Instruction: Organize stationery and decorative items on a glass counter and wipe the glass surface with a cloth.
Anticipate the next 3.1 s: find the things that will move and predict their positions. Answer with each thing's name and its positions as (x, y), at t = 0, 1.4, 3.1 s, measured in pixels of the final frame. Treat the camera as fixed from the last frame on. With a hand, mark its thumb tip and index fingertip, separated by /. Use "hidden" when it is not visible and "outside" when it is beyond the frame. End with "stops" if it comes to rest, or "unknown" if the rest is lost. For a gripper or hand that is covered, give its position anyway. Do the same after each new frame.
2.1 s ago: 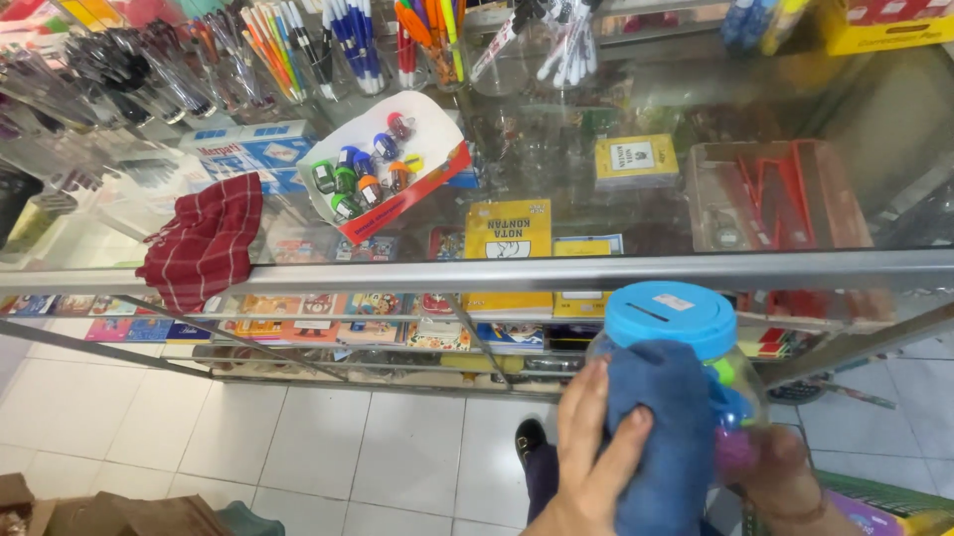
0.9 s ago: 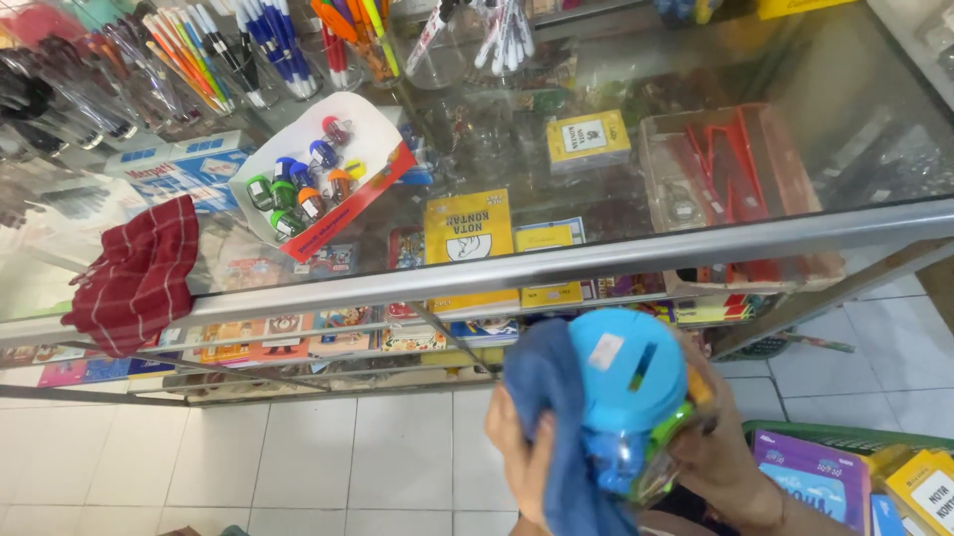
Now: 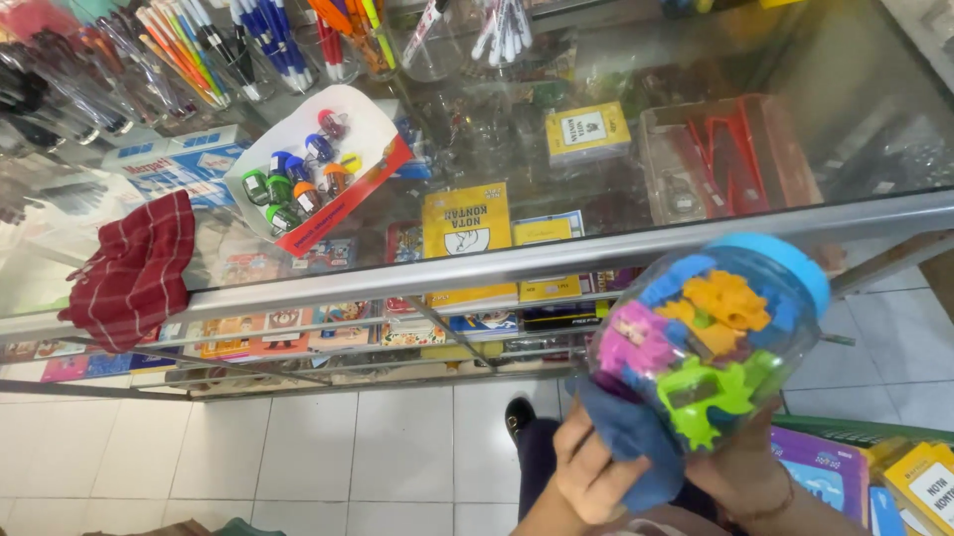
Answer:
clear plastic jar with blue lid and colorful contents: (707, 342) (633, 427) hidden
blue cloth: (634, 439) (544, 415) (326, 126)
left hand: (635, 460)/(627, 448) (550, 405)/(537, 371) (337, 188)/(326, 116)
right hand: (753, 418)/(686, 357) (715, 406)/(624, 343) unknown

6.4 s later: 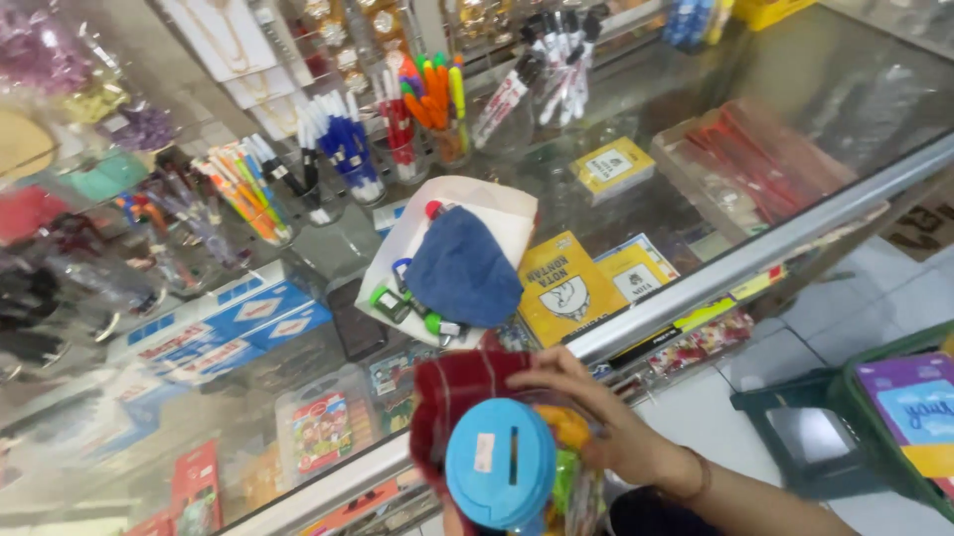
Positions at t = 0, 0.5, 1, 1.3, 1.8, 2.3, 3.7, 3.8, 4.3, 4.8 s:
clear plastic jar with blue lid and colorful contents: (519, 465) (552, 453) (563, 513) (591, 435) (653, 357) (687, 226) (624, 56) stops
blue cloth: (462, 271) (462, 271) (462, 271) (462, 271) (462, 271) (462, 271) (462, 271) (462, 271) (462, 271) (455, 304)
red checked cloth: hidden hidden hidden (487, 514) (310, 428) (282, 434) stops
white and red cardboard tray of sharpeners: (452, 256) (452, 256) (452, 256) (452, 256) (452, 256) (452, 256) (452, 256) (452, 256) (451, 279) (454, 281)
right hand: (571, 455)/(521, 380) (595, 525)/(531, 367) (549, 511)/(564, 426) (613, 422)/(596, 380) (707, 375)/(648, 342) (725, 261)/(726, 179) (649, 90)/(677, 54) (627, 116)/(644, 87) (493, 248)/(473, 238) (519, 243)/(496, 237)

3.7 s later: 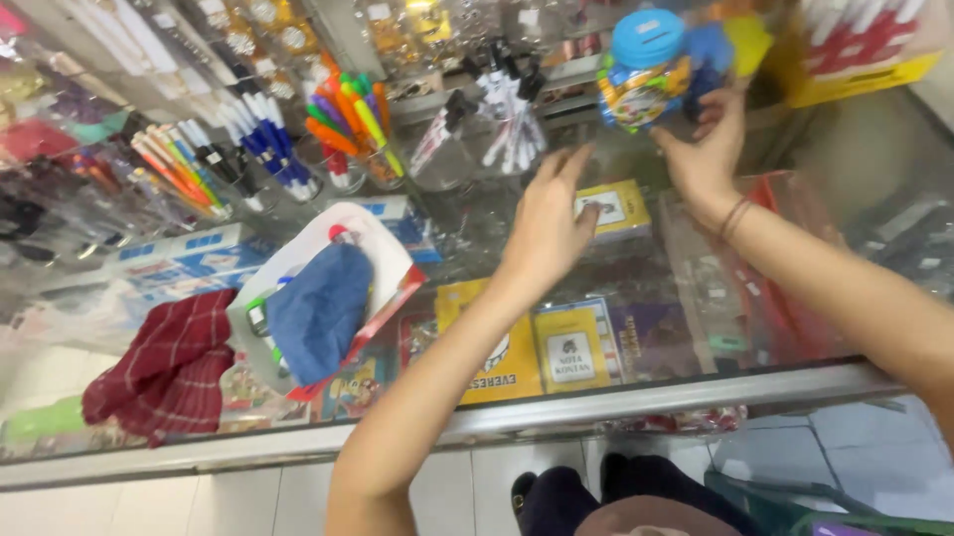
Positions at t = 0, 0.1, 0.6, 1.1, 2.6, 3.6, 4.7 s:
blue cloth: (317, 310) (317, 310) (317, 310) (290, 323) (631, 299) (683, 280) (739, 435)
white and red cardboard tray of sharpeners: (325, 298) (325, 298) (317, 289) (335, 292) (882, 227) (881, 178) outside
left hand: (588, 205)/(579, 140) (509, 268)/(494, 208) (319, 343)/(299, 322) (276, 271)/(255, 251) (765, 322)/(729, 240) (806, 253)/(776, 221) (697, 454)/(705, 432)
right hand: (650, 137)/(693, 104) (598, 166)/(627, 137) (393, 267)/(388, 248) (424, 270)/(413, 253) outside outside outside

